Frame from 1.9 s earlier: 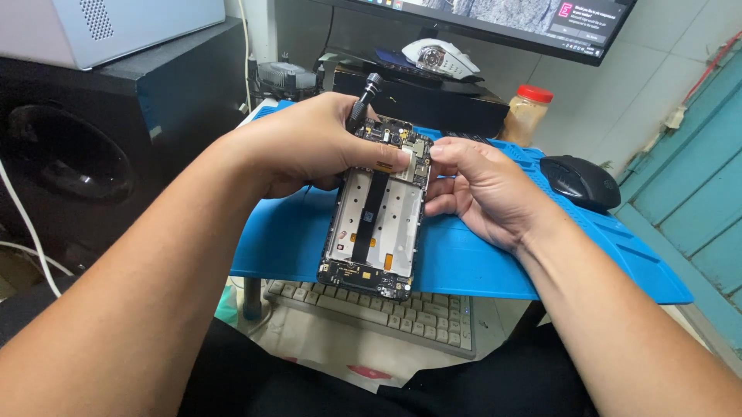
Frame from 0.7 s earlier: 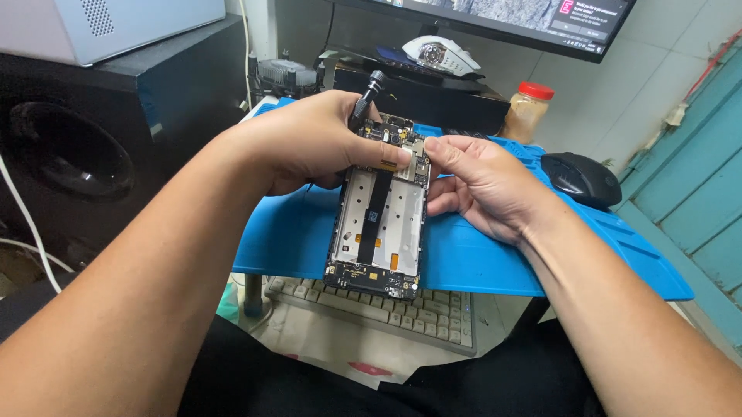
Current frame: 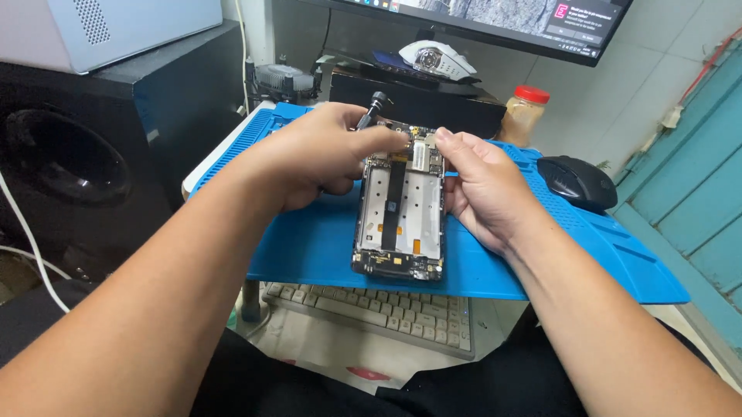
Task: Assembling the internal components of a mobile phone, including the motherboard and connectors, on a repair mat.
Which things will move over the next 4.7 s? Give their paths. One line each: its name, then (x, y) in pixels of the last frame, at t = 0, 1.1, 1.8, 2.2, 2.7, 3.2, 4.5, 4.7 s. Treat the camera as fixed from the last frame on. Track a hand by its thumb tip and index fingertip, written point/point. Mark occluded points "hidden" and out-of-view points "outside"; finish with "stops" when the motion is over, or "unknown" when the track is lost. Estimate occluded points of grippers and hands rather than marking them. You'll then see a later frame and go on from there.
opened phone chassis with circuit boards: (402, 203) (392, 166) stops
black precision screwdriver: (364, 123) (305, 94) (277, 181) hidden hidden hidden hidden hidden
left hand: (407, 143)/(397, 140) (317, 79)/(333, 71) (342, 73)/(357, 99) (406, 156)/(400, 136) (406, 162)/(409, 147) (402, 154)/(411, 149) (398, 160)/(417, 151) (397, 161)/(415, 153)
right hand: (436, 127)/(427, 146) (433, 166)/(432, 132) stops

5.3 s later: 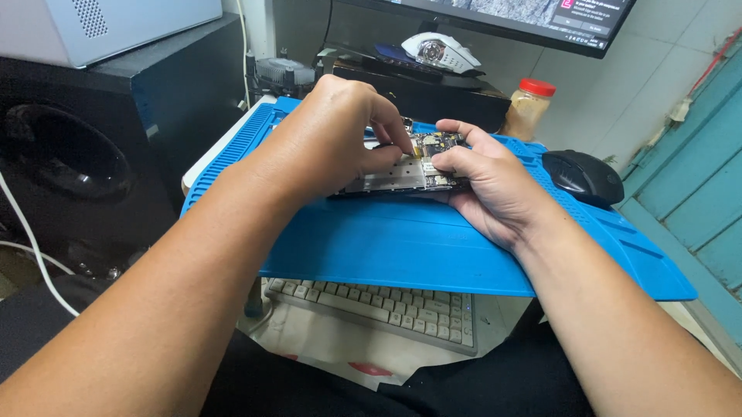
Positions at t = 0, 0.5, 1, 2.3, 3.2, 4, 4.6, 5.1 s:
opened phone chassis with circuit boards: (394, 166) (396, 166) (397, 169) (398, 167) (396, 176) (400, 173) (416, 141) (403, 161)
left hand: (395, 153)/(408, 155) (390, 157)/(413, 155) (402, 158)/(417, 158) (396, 160)/(411, 134) (420, 163)/(364, 158) (406, 154)/(376, 155) (393, 133)/(387, 144) (400, 143)/(394, 160)
right hand: (435, 161)/(434, 123) (435, 162)/(434, 124) (435, 155)/(437, 127) (433, 155)/(438, 128) (428, 161)/(430, 128) (429, 157)/(434, 119) (448, 136)/(443, 109) (428, 145)/(416, 125)

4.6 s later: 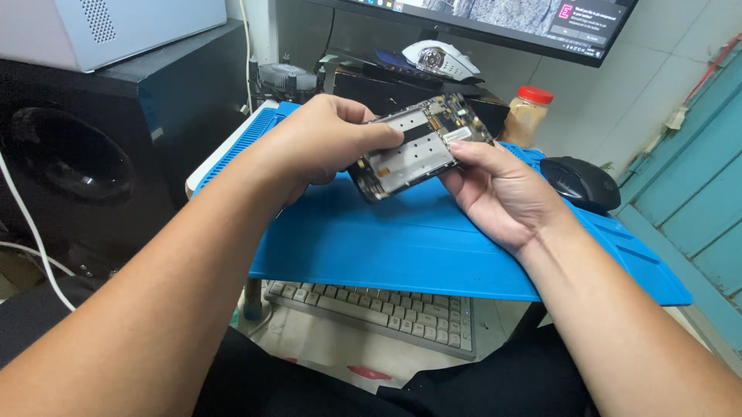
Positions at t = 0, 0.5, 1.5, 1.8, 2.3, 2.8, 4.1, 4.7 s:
opened phone chassis with circuit boards: (417, 147) (404, 166) (432, 166) (435, 170) (438, 166) (437, 168) (434, 171) (431, 171)
black precision screwdriver: hidden hidden (338, 150) (348, 144) (329, 115) (300, 70) (282, 46) (262, 44)
left hand: (395, 139)/(389, 150) (402, 149)/(395, 165) (330, 53)/(355, 45) (373, 61)/(390, 90) (335, 36)/(350, 107) (292, 23)/(319, 57) (302, 39)/(296, 33) (279, 36)/(272, 29)
right hand: (448, 142)/(443, 116) (429, 151)/(417, 131) (451, 136)/(427, 122) (450, 134)/(427, 123) (456, 133)/(433, 122) (454, 132)/(432, 126) (449, 135)/(428, 122) (449, 136)/(428, 119)

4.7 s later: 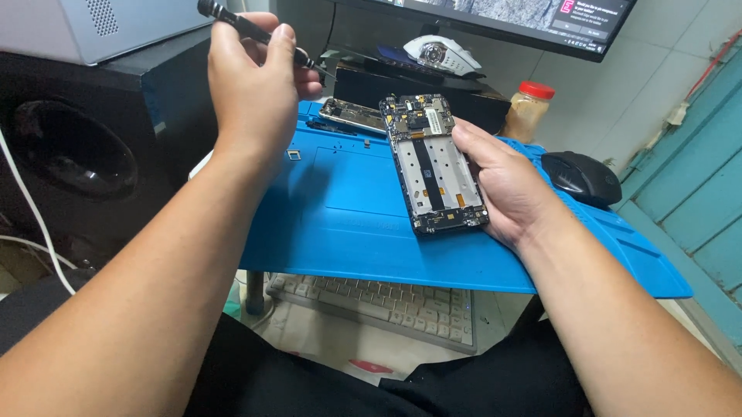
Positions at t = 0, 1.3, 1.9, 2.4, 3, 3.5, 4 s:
opened phone chassis with circuit boards: (432, 164) (413, 184) (420, 183) stops
black precision screwdriver: (264, 38) (287, 75) (288, 70) (282, 69) (287, 74) (387, 158) (503, 255)
left hand: (282, 30)/(274, 23) (299, 73)/(298, 65) (298, 64)/(295, 55) (280, 41)/(284, 59) (282, 43)/(297, 53) (524, 207)/(552, 199) (569, 253)/(579, 241)
right hand: (451, 130)/(429, 114) (380, 202)/(380, 151) (394, 173)/(392, 158) (376, 148)/(381, 150) (369, 144)/(370, 150) outside/(409, 15) outside/(360, 26)

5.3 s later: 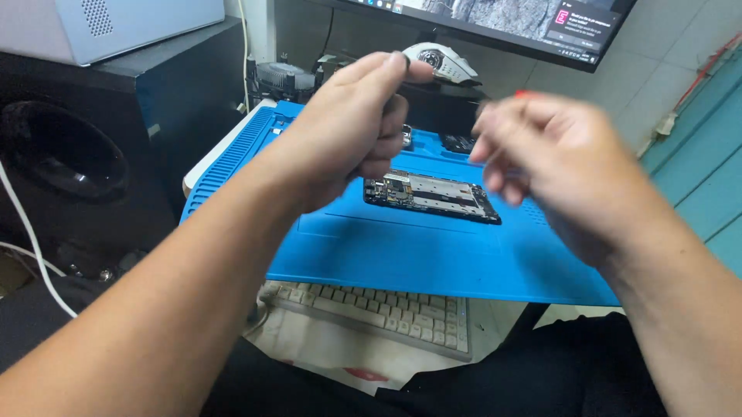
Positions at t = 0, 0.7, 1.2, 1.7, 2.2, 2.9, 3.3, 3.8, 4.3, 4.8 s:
black precision screwdriver: (397, 75) (368, 131) hidden hidden hidden hidden hidden hidden hidden hidden
tiny phone connector module: (480, 109) (435, 154) (370, 167) (374, 181) (363, 172) (376, 180) (378, 183) (380, 184) (378, 183) (366, 179)
left hand: (399, 65)/(436, 76) (436, 162)/(434, 161) (367, 165)/(360, 168) (370, 187)/(365, 188) (359, 172)/(354, 174) (365, 180)/(363, 180) (376, 181)/(367, 173) (377, 182)/(368, 175) (372, 178)/(365, 175) (363, 177)/(354, 175)
right hand: (486, 113)/(473, 138) (434, 155)/(437, 183) (408, 183)/(403, 178) (393, 203)/(384, 186) (393, 200)/(374, 174) (394, 201)/(378, 173) (395, 199)/(382, 178) (395, 199)/(382, 178) (394, 195)/(375, 179) (394, 197)/(375, 185)

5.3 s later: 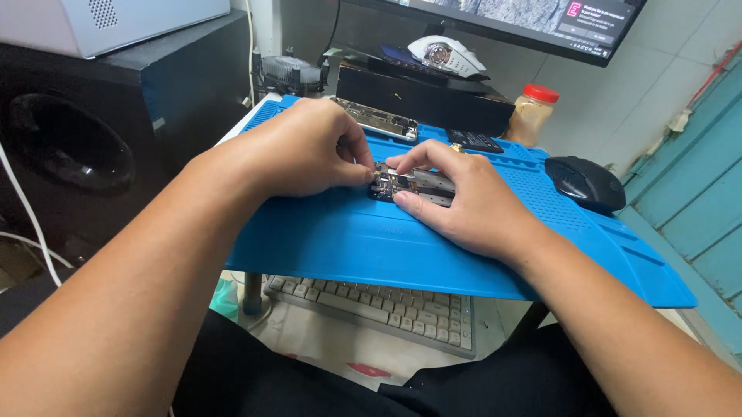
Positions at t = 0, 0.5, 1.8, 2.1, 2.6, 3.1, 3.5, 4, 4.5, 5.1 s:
right hand: (398, 197)/(395, 170) (398, 196)/(394, 173) (397, 194)/(394, 178) (397, 194)/(393, 178) (397, 190)/(385, 174) (395, 191)/(379, 171) (397, 190)/(382, 176) stops

